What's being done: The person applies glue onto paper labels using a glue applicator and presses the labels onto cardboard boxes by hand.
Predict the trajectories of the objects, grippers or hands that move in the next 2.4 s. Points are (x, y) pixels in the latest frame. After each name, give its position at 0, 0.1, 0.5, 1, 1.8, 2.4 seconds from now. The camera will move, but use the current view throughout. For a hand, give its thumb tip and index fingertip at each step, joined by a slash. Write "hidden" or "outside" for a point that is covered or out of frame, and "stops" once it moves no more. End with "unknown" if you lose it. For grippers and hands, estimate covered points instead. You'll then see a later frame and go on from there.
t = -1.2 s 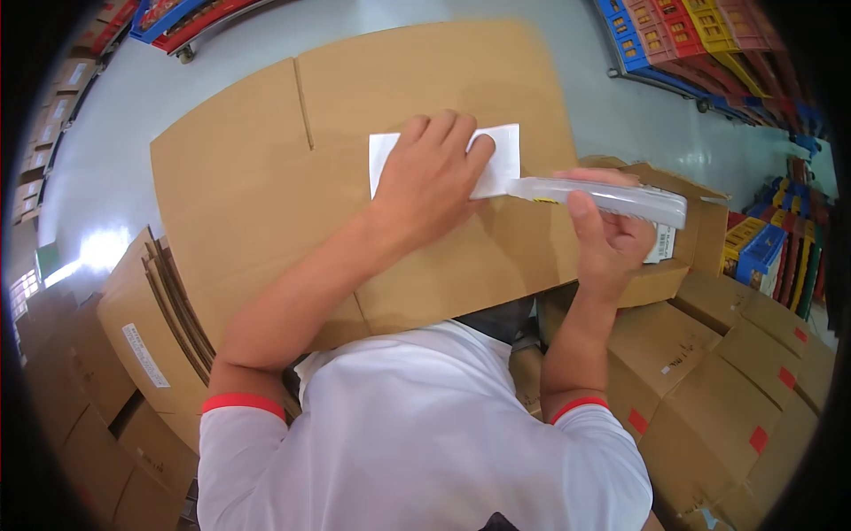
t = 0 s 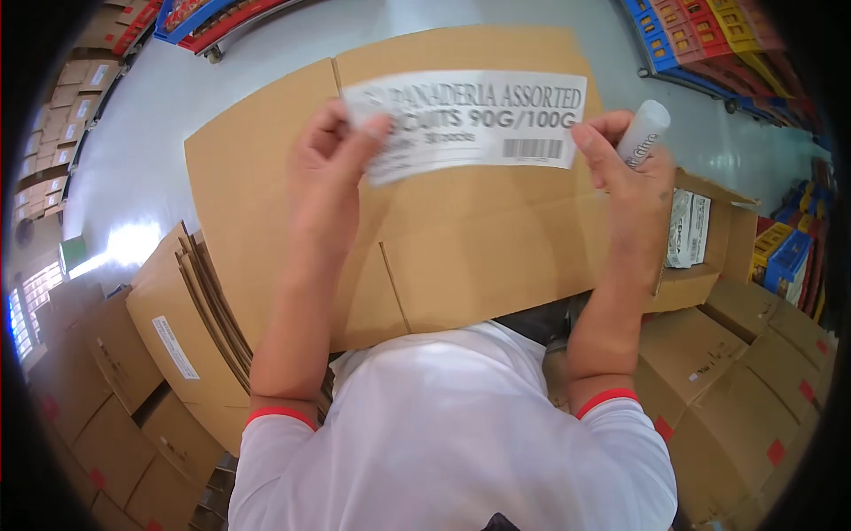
white printed biscuit label: (468, 123) (502, 140) (511, 160) (507, 161) stops
clear glue applicator tube: (638, 143) (634, 148) (598, 150) (592, 152) (429, 162) (587, 178)
left hand: (377, 122)/(376, 118) (443, 156)/(429, 151) (456, 166)/(438, 158) (454, 167)/(440, 140) (417, 164)/(400, 111) (439, 240)/(445, 185)
right hand: (576, 127)/(582, 131) (587, 140)/(594, 143) (577, 152)/(583, 146) (572, 153)/(584, 149) (437, 173)/(439, 149) (584, 154)/(588, 141)

